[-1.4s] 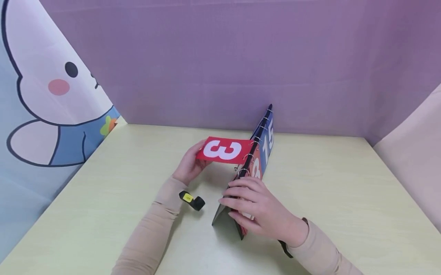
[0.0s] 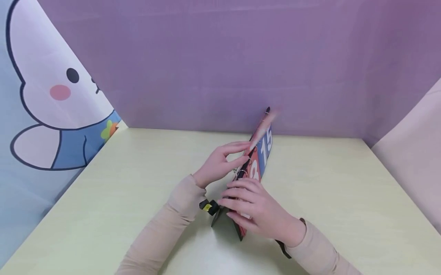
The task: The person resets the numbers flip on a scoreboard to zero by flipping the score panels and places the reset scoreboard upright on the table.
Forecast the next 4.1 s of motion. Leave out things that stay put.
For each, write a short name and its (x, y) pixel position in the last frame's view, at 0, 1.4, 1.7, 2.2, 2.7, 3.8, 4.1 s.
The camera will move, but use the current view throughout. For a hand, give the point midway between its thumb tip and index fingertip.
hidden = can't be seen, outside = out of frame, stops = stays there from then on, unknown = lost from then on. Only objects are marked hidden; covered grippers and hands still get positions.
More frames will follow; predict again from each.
left hand: (251, 153) (228, 147) (225, 156) (227, 161) (226, 162) (220, 160) (222, 162)

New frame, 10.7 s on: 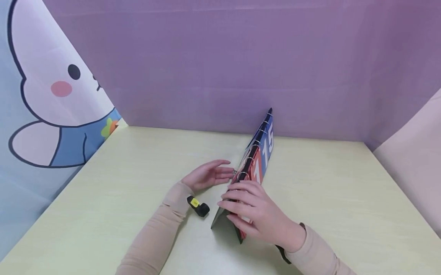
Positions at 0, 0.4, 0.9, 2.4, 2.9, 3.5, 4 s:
left hand: (225, 163) (227, 163) (222, 162) (209, 145) (204, 133) (212, 131) (228, 123)

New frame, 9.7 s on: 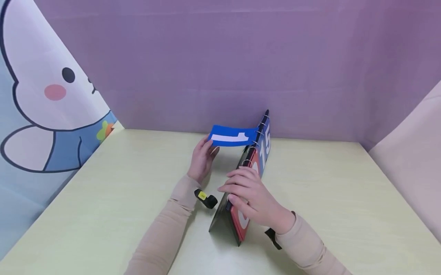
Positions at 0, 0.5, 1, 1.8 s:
left hand: (212, 137) (237, 129) (256, 128) (265, 144)

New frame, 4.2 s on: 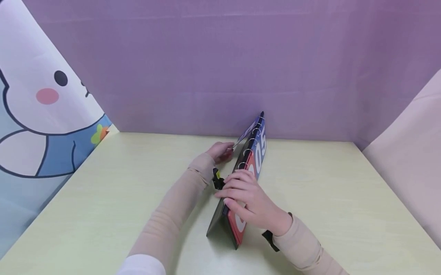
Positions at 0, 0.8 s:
left hand: (234, 147) (222, 134)

